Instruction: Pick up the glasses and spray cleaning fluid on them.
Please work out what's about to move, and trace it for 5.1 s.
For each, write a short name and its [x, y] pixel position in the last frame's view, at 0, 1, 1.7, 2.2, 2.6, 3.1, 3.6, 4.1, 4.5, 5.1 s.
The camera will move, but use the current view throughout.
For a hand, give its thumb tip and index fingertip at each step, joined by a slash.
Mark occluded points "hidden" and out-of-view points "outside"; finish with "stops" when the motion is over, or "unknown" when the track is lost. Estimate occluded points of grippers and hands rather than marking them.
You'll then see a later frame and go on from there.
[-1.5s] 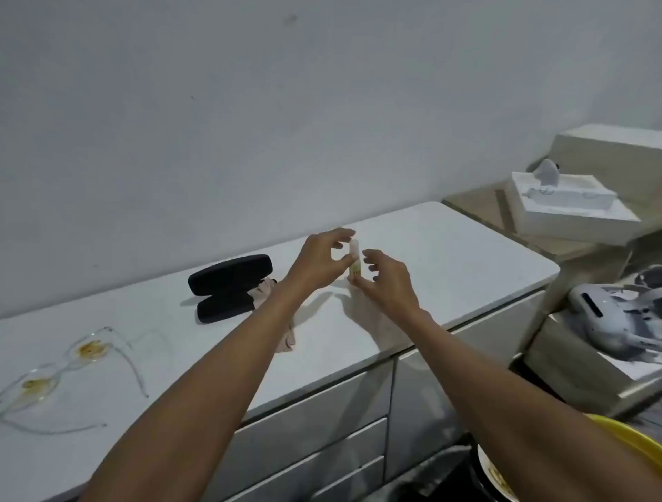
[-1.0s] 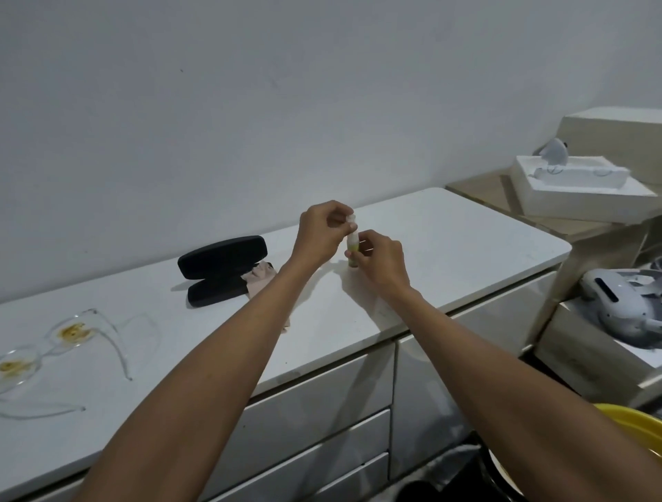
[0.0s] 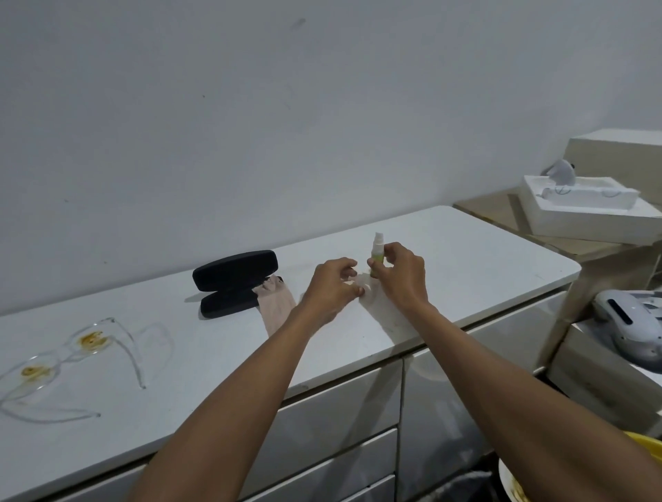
small spray bottle with green label: [378, 254] [117, 294] [130, 299] [152, 319] [127, 321] [105, 321] [95, 321] [92, 323] [100, 318] [38, 349]
clear-framed glasses: [64, 357] [64, 357] [55, 355] [52, 322] [60, 318] [61, 316] [56, 316] stops
left hand: [359, 294]/[355, 269] outside/[13, 357] outside outside outside outside outside stops
right hand: [373, 259]/[379, 255] [104, 301]/[102, 254] [119, 310]/[115, 264] [150, 323]/[133, 294] [114, 324]/[107, 294] [91, 322]/[76, 294] [85, 319]/[64, 285] [81, 318]/[62, 285] [92, 315]/[80, 288] [23, 347]/outside

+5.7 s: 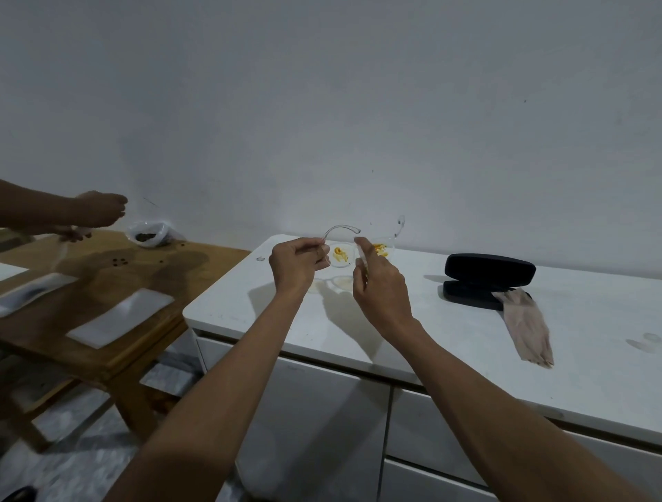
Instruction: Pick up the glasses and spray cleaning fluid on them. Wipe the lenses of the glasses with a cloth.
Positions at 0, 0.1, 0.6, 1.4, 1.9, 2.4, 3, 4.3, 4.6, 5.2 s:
small spray bottle with green label: [363, 267] [372, 264] [410, 260] [407, 257] [389, 265] [378, 260] [369, 259] outside outside outside
clear-framed glasses: [358, 249] [357, 249] [362, 234] [365, 231] [367, 229] [365, 228] [366, 228] [479, 254] [489, 258] [472, 261]
left hand: [327, 251]/[322, 245] [326, 250]/[320, 244] [328, 236]/[324, 231] [332, 232]/[327, 227] [332, 230]/[327, 225] [331, 230]/[327, 225] [331, 233]/[328, 227] [443, 252]/[437, 245] [451, 255]/[445, 248] [436, 259]/[432, 252]
right hand: [361, 261]/[360, 237] [371, 257]/[371, 231] [406, 261]/[409, 237] [400, 250]/[400, 231] [380, 257]/[384, 235] [375, 254]/[372, 233] [365, 254]/[361, 236] outside outside [529, 342]/[513, 329]

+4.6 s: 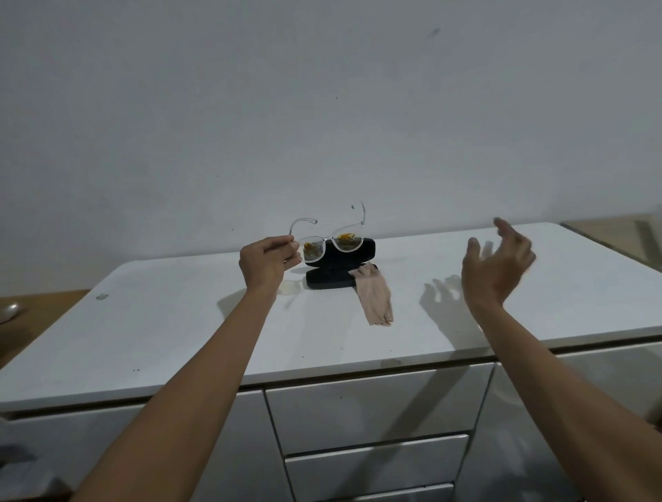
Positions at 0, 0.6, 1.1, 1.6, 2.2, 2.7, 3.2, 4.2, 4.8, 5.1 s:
clear-framed glasses: [330, 243] [317, 249] [305, 250] [301, 253] [300, 245] [280, 245] [269, 254] [269, 242] [291, 223] [276, 223]
pinkish-beige cleaning cloth: [374, 294] [370, 291] [356, 282] [320, 254] [318, 246] [295, 246] [295, 264] [287, 256] [307, 219] [285, 228]
left hand: [297, 247]/[292, 242] [284, 254]/[280, 248] [272, 256]/[268, 251] [267, 258]/[264, 254] [266, 253]/[261, 248] [249, 250]/[243, 244] [231, 259]/[227, 257] [230, 239]/[226, 234] [257, 231]/[257, 227] [239, 225]/[237, 221]
right hand: [476, 242]/[496, 224] [374, 308]/[363, 300] [355, 281]/[355, 287] [326, 235]/[317, 243] [318, 234]/[318, 227] [298, 236]/[301, 230] [303, 257]/[299, 253] [291, 249]/[293, 246] [304, 212]/[311, 212] [293, 227]/[295, 221]

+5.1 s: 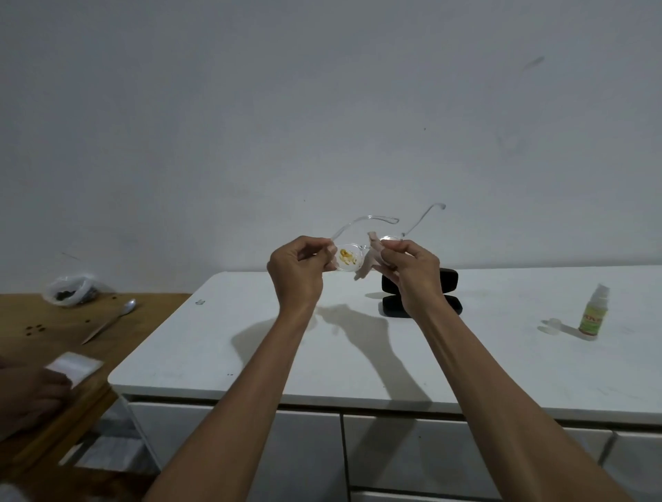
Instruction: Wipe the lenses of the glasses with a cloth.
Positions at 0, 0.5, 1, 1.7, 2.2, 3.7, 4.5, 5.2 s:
clear-framed glasses: [365, 250] [364, 263] [379, 245] [346, 265] [347, 255] [349, 249] [336, 250] [341, 242]
pinkish-beige cleaning cloth: [371, 256] [384, 271] [389, 237] [370, 281] [344, 271] [328, 266] [310, 278] [320, 260]
left hand: [331, 251]/[330, 246] [327, 262]/[327, 258] [348, 251]/[348, 251] [312, 259]/[312, 256] [313, 260]/[315, 258] [317, 260]/[315, 260] [302, 250]/[299, 250] [313, 252]/[310, 256]
right hand: [380, 255]/[383, 250] [393, 260]/[392, 261] [386, 232]/[397, 233] [376, 269]/[376, 269] [348, 267]/[342, 266] [338, 250]/[336, 256] [318, 271]/[314, 275] [330, 246]/[323, 249]

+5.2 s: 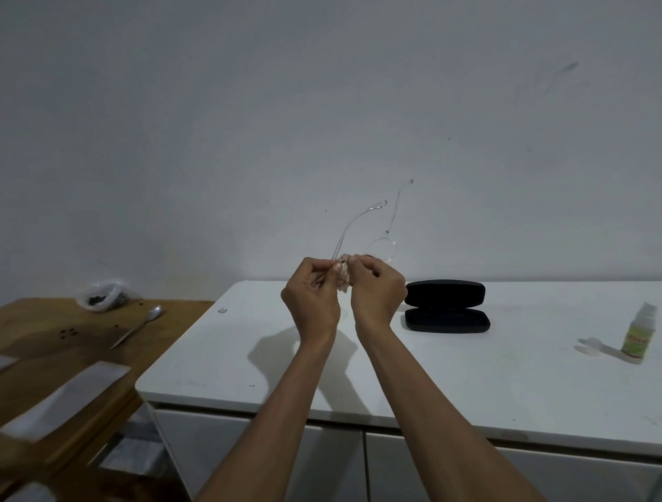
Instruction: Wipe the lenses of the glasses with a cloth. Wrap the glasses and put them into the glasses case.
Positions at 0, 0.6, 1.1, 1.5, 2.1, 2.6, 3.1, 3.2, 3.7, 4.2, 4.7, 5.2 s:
clear-framed glasses: [365, 255] [355, 263] [350, 255] [347, 246] [348, 261] [337, 270] [315, 301] [310, 309] [302, 323] [310, 324] stops
pinkish-beige cleaning cloth: [343, 272] [330, 290] [334, 269] [333, 268] [326, 284] [339, 307] [387, 310] [386, 310] [382, 304] [388, 277] [446, 273] [472, 277]
left hand: [337, 265]/[334, 268] [321, 265]/[318, 267] [320, 262]/[320, 264] [325, 259]/[322, 259] [317, 266]/[315, 267] [304, 272]/[302, 272] [287, 312]/[285, 306] [283, 321]/[284, 313] [272, 336]/[280, 327] [319, 296]/[313, 277] [443, 260]/[444, 260] [434, 252]/[435, 255]
right hand: [354, 258]/[347, 262] [335, 279]/[334, 288] [347, 260]/[339, 267] [344, 253]/[335, 255] [330, 274]/[324, 278] [348, 292]/[343, 300] [399, 296]/[391, 303] [397, 298]/[391, 306] [385, 304]/[384, 298] [392, 268]/[391, 268] [454, 243]/[442, 250] [472, 259]/[478, 267]

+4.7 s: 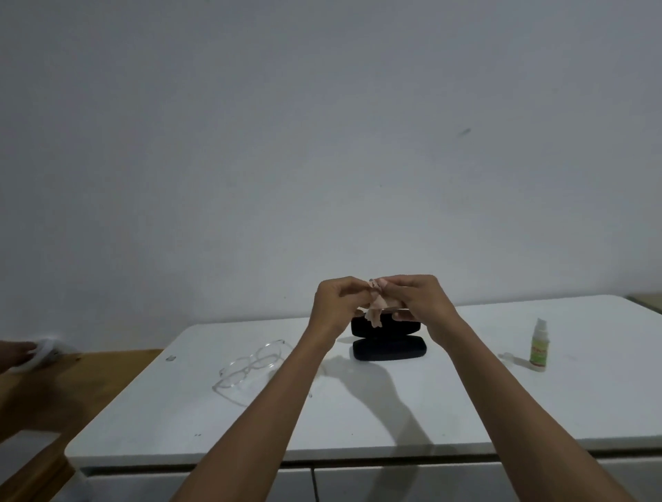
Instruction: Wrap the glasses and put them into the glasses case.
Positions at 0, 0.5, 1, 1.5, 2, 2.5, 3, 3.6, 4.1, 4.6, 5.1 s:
clear-framed glasses: [251, 364] [251, 364] [251, 364] [251, 364] [251, 364] [251, 364] [251, 364] [251, 364] [251, 364] [236, 363] [252, 356]
pinkish-beige cleaning cloth: [375, 304] [403, 305] [394, 318] [392, 321] [395, 385] [402, 404] [399, 401] [395, 401] [376, 399] stops
left hand: [373, 293]/[375, 293] [367, 286]/[368, 289] [350, 291]/[355, 288] [351, 290]/[352, 292] [361, 406]/[367, 404] [383, 426]/[381, 420] [388, 393]/[364, 384] [383, 413]/[362, 383] [289, 365]/[290, 351] [227, 394]/[230, 385] [224, 364]/[226, 354]
right hand: [380, 278]/[371, 284] [400, 291]/[405, 297] [417, 284]/[410, 285] [416, 291]/[413, 290] [440, 398]/[429, 398] [446, 411]/[434, 413] [413, 379]/[408, 373] [412, 419]/[405, 370] [327, 369]/[320, 350] [313, 355]/[290, 351] [291, 342]/[290, 343]

